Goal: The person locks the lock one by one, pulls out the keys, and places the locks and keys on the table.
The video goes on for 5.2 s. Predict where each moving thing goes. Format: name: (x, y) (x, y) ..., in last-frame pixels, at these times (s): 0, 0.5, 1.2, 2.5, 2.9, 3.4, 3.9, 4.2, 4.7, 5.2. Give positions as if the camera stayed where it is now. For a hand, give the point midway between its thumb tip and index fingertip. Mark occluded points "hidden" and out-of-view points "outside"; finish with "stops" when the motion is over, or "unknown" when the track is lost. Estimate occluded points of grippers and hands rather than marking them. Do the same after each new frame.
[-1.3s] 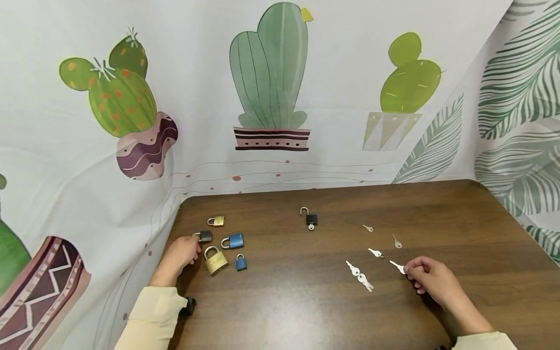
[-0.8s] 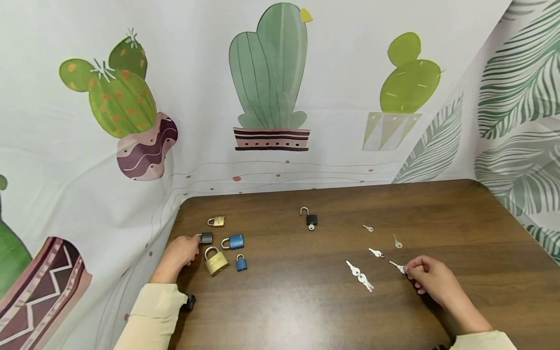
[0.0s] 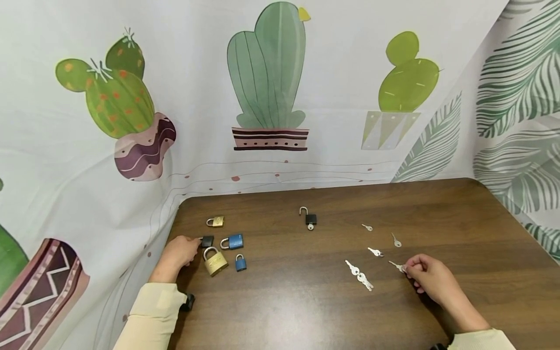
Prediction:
left hand: (193, 246) (190, 246) (190, 235) (247, 222) (260, 223) (269, 225) (273, 227) (274, 228) (277, 227) (277, 214)
right hand: (398, 267) (397, 261) (369, 243) (309, 226) (308, 225) (307, 217) (307, 216) (307, 216) (309, 218) (302, 221)

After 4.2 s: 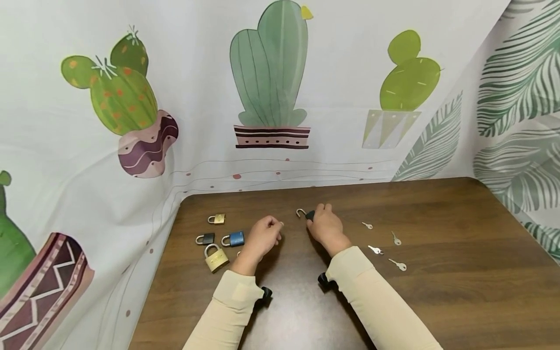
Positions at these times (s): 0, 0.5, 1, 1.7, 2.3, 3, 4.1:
black padlock: (310, 215) (311, 217) (305, 217) (297, 217) (289, 222) stops
left hand: (275, 226) (278, 225) (278, 212) (277, 215) (274, 215) (275, 215) (280, 218)
right hand: (308, 214) (310, 216) (303, 219) (293, 221) (284, 227) (285, 231) (287, 230)

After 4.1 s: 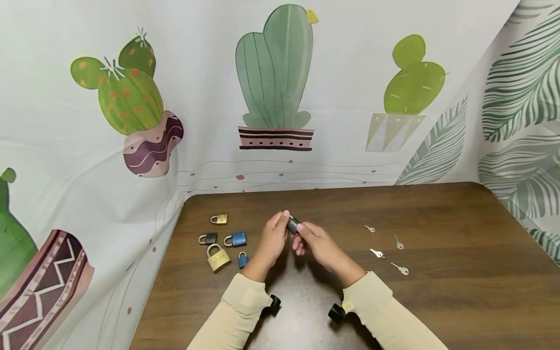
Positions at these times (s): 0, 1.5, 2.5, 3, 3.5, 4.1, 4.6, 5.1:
black padlock: (292, 224) (292, 218) (293, 217) (289, 214) (277, 209) (262, 206) (251, 210) (250, 210)
silver key: hidden hidden hidden (299, 224) (302, 218) (316, 216) (329, 227) (332, 243)
left hand: (283, 219) (289, 223) (291, 223) (289, 220) (274, 211) (257, 208) (247, 211) (246, 212)
right hand: (290, 231) (289, 231) (294, 231) (296, 232) (298, 226) (307, 219) (326, 231) (330, 243)

